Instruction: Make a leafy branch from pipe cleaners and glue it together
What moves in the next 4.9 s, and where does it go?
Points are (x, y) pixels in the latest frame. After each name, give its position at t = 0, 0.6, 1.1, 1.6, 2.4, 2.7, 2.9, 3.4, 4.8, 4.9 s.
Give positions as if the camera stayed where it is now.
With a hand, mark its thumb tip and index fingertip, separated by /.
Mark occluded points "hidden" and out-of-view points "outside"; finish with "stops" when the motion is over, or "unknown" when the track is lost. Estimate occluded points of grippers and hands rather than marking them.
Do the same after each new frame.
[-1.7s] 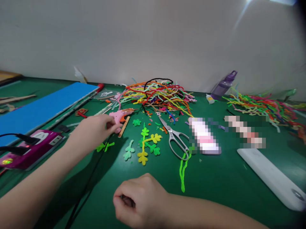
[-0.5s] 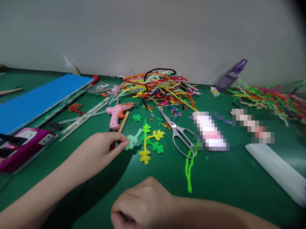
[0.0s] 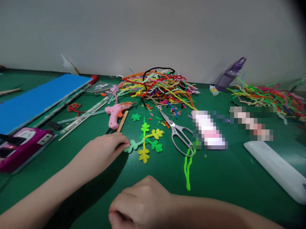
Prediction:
left hand: (129, 144)/(127, 149) (130, 143)/(130, 142) (136, 147)/(135, 144) (133, 145)/(130, 145) (128, 146)/(128, 145) (130, 146)/(130, 144) (130, 146)/(130, 144) (130, 145)/(131, 143) (132, 147)/(131, 145) (131, 147)/(130, 146)
right hand: (114, 216)/(120, 218) (115, 214)/(120, 218) (119, 213)/(120, 219) (118, 210)/(123, 213) (136, 180)/(136, 159) (141, 176)/(139, 159) (141, 176)/(140, 156) (144, 166)/(142, 150) (152, 156)/(147, 150) (152, 156)/(147, 150)

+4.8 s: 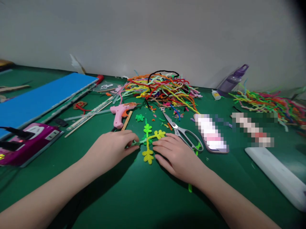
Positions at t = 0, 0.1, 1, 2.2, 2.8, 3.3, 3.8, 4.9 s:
left hand: (136, 146)/(135, 144) (136, 147)/(134, 145) (139, 147)/(142, 145) stops
right hand: (156, 156)/(151, 150) (156, 156)/(151, 150) (156, 156)/(151, 149) (151, 166)/(144, 153) (151, 164)/(147, 154) (151, 166)/(147, 154) (154, 161)/(150, 153) (151, 168)/(146, 153)

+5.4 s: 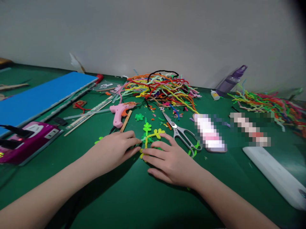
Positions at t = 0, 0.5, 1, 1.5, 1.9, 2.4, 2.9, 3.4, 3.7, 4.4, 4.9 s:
yellow and green pipe cleaner branch: (147, 139) (147, 139) (147, 139) (147, 139) (147, 139) (148, 140) (148, 140) (148, 141) (148, 141) (148, 140) (153, 144)
left hand: (138, 148)/(140, 147) (136, 147)/(141, 145) (139, 145)/(137, 145) (139, 146)/(139, 147) (139, 146)/(140, 147) (139, 147)/(141, 148) (139, 147)/(140, 150) (140, 147)/(141, 150) (138, 147)/(141, 148) (138, 145)/(144, 146) (112, 117)/(115, 121)
right hand: (149, 171)/(142, 159) (149, 163)/(142, 158) (148, 159)/(143, 160) (148, 159)/(143, 159) (149, 158)/(145, 159) (147, 165)/(144, 166) (149, 163)/(146, 166) (149, 162)/(146, 165) (149, 161)/(146, 159) (149, 160)/(146, 153) (161, 152)/(157, 148)

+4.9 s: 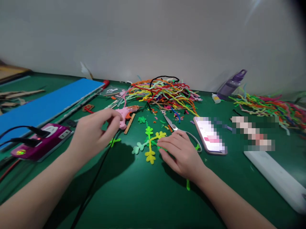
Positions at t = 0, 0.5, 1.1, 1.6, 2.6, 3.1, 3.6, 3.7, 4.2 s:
pink hot glue gun: (124, 114) (124, 114) (125, 115) (125, 114) (145, 132) (130, 144) (117, 154) (114, 153) (113, 147)
left hand: (118, 119)/(120, 123) (119, 128)/(116, 130) (128, 120)/(118, 128) (125, 120)/(116, 127) (135, 156)/(128, 154) (119, 156)/(121, 151) (116, 164)/(110, 156) (114, 165)/(107, 157) (113, 154)/(107, 153)
right hand: (161, 151)/(158, 148) (162, 152)/(158, 152) (161, 156)/(157, 157) (160, 161)/(156, 160) (133, 142)/(136, 135) unknown

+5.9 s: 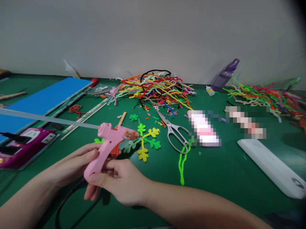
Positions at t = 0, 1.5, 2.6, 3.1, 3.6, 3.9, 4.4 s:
left hand: (102, 153)/(114, 153) (97, 155)/(109, 161) (99, 154)/(109, 157) unknown

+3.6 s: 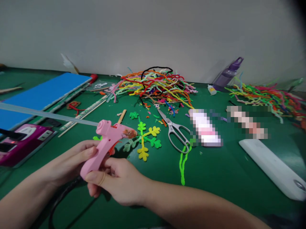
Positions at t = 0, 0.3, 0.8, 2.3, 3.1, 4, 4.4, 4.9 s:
pink hot glue gun: (109, 138) (109, 138) (109, 138) (105, 137) (113, 111) (119, 108) stops
right hand: (82, 176)/(82, 182) (82, 177)/(84, 181) (82, 180)/(83, 182) (81, 177)/(83, 178) (93, 165)/(93, 173) (92, 198)/(77, 216) (91, 199)/(78, 220) (87, 203)/(81, 218)

